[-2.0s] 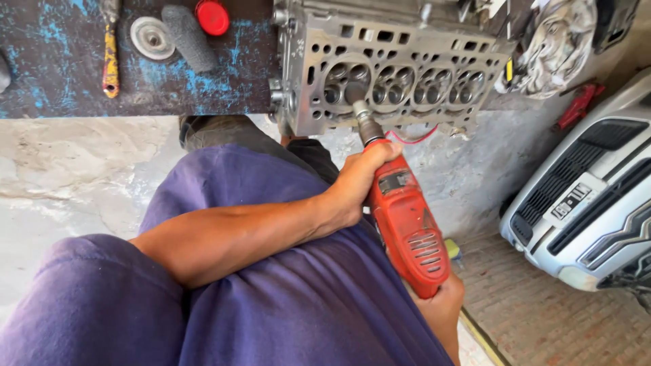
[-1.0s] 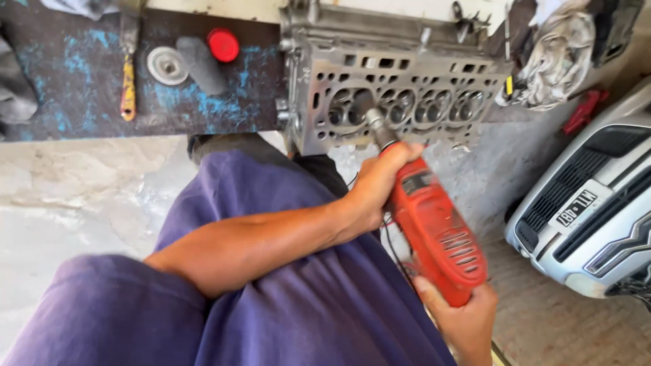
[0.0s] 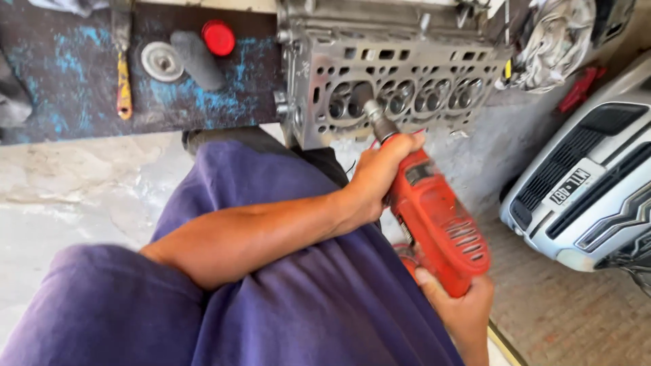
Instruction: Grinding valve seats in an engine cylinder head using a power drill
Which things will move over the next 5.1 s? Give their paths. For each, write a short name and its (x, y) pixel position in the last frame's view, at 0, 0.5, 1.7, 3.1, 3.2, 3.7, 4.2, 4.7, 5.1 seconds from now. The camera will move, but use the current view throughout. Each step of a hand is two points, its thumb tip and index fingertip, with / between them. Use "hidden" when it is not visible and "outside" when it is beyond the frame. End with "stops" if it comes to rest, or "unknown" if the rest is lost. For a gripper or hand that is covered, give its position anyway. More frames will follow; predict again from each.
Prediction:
red power drill with grinding attachment: (429, 199) (427, 198) (406, 209) (446, 196) (447, 195) (449, 193) (444, 195) (439, 199) (432, 202)
left hand: (419, 140)/(415, 155) (424, 139)/(416, 156) (424, 147)/(414, 162) (457, 121)/(439, 150) (457, 121)/(439, 153) (456, 123)/(434, 151) (453, 126)/(431, 153) stops
right hand: (418, 270)/(427, 255) (416, 270)/(425, 267) (376, 284)/(395, 281) (439, 267)/(428, 254) (443, 266)/(433, 247) (445, 264)/(424, 254) (438, 264)/(424, 254) (427, 272)/(416, 264) (414, 277)/(404, 276)

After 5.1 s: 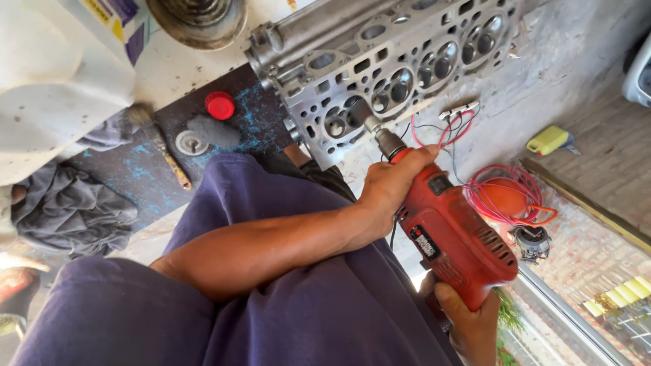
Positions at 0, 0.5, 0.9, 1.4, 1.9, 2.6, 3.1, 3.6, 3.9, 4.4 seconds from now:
red power drill with grinding attachment: (440, 213) (440, 215) (438, 215) (435, 216) (381, 231) (378, 232) (375, 233) (375, 235) (380, 234) (384, 228)
left hand: (434, 149)/(426, 170) (434, 151)/(426, 170) (431, 151)/(422, 170) (426, 153)/(417, 172) (369, 174)/(381, 193) (371, 174)/(387, 195) (369, 172)/(391, 193) (365, 175)/(388, 194) (371, 175)/(391, 193) (375, 169)/(395, 189)
right hand: (439, 283)/(434, 278) (439, 285)/(440, 273) (434, 282)/(433, 274) (428, 282)/(423, 285) (389, 302)/(401, 296) (390, 306)/(405, 289) (385, 305)/(398, 295) (390, 309)/(398, 291) (387, 307)/(400, 287) (392, 304)/(405, 276)

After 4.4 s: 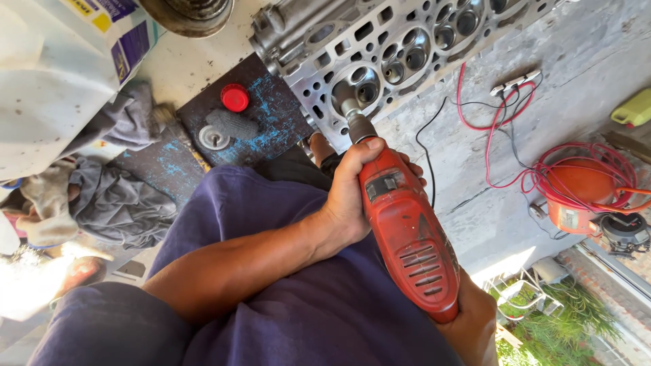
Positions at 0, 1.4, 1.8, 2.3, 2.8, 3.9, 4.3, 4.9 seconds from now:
red power drill with grinding attachment: (396, 209) (383, 218) (379, 218) (377, 220) (382, 213) (421, 183) (422, 177) (444, 183)
left hand: (379, 144)/(405, 165) (365, 160)/(396, 173) (359, 161)/(392, 172) (359, 161)/(393, 175) (365, 154)/(397, 171) (418, 150)/(408, 151) (422, 139)/(414, 140) (423, 133)/(426, 141)
right hand: (410, 293)/(427, 263) (397, 286)/(413, 245) (389, 292)/(402, 237) (393, 291)/(416, 244) (400, 292)/(419, 241) (419, 237)/(431, 217) (421, 231)/(434, 216) (447, 245)/(464, 239)

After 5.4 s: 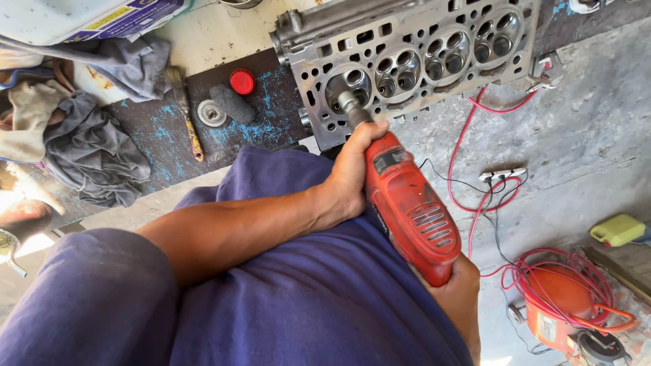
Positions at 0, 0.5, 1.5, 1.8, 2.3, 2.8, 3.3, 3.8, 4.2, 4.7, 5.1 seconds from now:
red power drill with grinding attachment: (403, 185) (396, 184) (395, 205) (394, 206) (403, 192) (404, 169) (390, 172) (385, 178) (387, 186) (391, 181) (403, 188)
left hand: (385, 125)/(394, 146) (376, 124)/(384, 143) (388, 153)/(387, 165) (386, 153)/(387, 166) (380, 133)/(392, 154) (362, 111)/(385, 133) (356, 111)/(386, 132) (357, 117)/(378, 140) (358, 126)/(377, 149) (361, 121)/(383, 145) (373, 126)/(387, 152)
right hand: (403, 255)/(417, 262) (400, 258)/(413, 262) (390, 261)/(405, 250) (394, 262)/(407, 253) (413, 264)/(434, 246) (438, 257)/(455, 221) (417, 260)/(438, 223) (401, 263)/(417, 231) (407, 274)/(425, 234) (408, 265)/(429, 239) (416, 266)/(433, 249)

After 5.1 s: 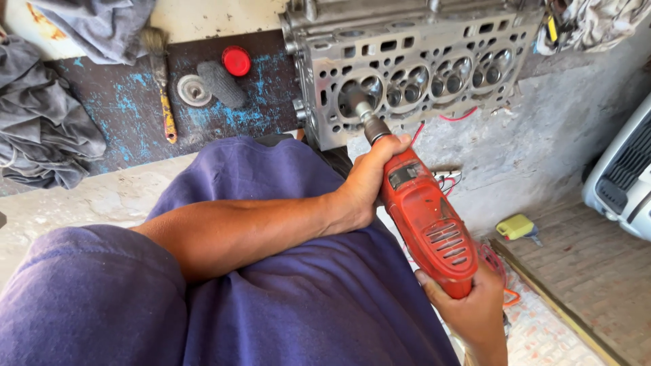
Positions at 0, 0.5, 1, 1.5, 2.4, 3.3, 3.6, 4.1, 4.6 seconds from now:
red power drill with grinding attachment: (418, 201) (429, 199) (430, 199) (415, 203) (438, 188) (439, 193) (440, 194) (440, 190) (451, 193)
left hand: (404, 140)/(410, 166) (422, 144)/(422, 169) (424, 142)/(421, 165) (421, 142)/(417, 161) (441, 121)/(431, 143) (442, 130)/(433, 149) (443, 131)/(433, 150) (442, 127)/(432, 146) (456, 129)/(441, 152)
right hand: (419, 273)/(434, 258) (425, 268)/(442, 260) (426, 268)/(440, 257) (406, 275)/(422, 266) (423, 263)/(438, 253) (420, 264)/(436, 262) (420, 265)/(430, 246) (421, 261)/(436, 240) (436, 257)/(439, 249)

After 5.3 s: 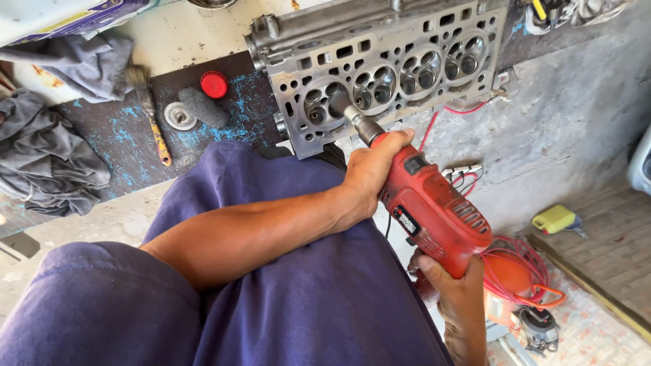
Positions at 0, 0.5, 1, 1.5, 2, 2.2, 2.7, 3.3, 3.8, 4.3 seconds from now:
red power drill with grinding attachment: (424, 193) (456, 213) (413, 198) (399, 204) (396, 207) (392, 206) (394, 207) (384, 205) (383, 204) (427, 196)
left hand: (411, 134)/(403, 155) (454, 155)/(454, 172) (388, 143)/(393, 150) (366, 143)/(376, 163) (370, 144)/(375, 167) (366, 142)/(371, 165) (366, 144)/(375, 162) (358, 144)/(366, 167) (357, 144)/(364, 165) (406, 138)/(407, 160)
right hand: (423, 257)/(441, 248) (442, 287)/(476, 269) (417, 269)/(429, 250) (405, 286)/(415, 266) (399, 286)/(412, 270) (394, 284)/(408, 266) (397, 284)/(411, 268) (386, 279)/(399, 262) (385, 278)/(393, 260) (433, 265)/(450, 248)

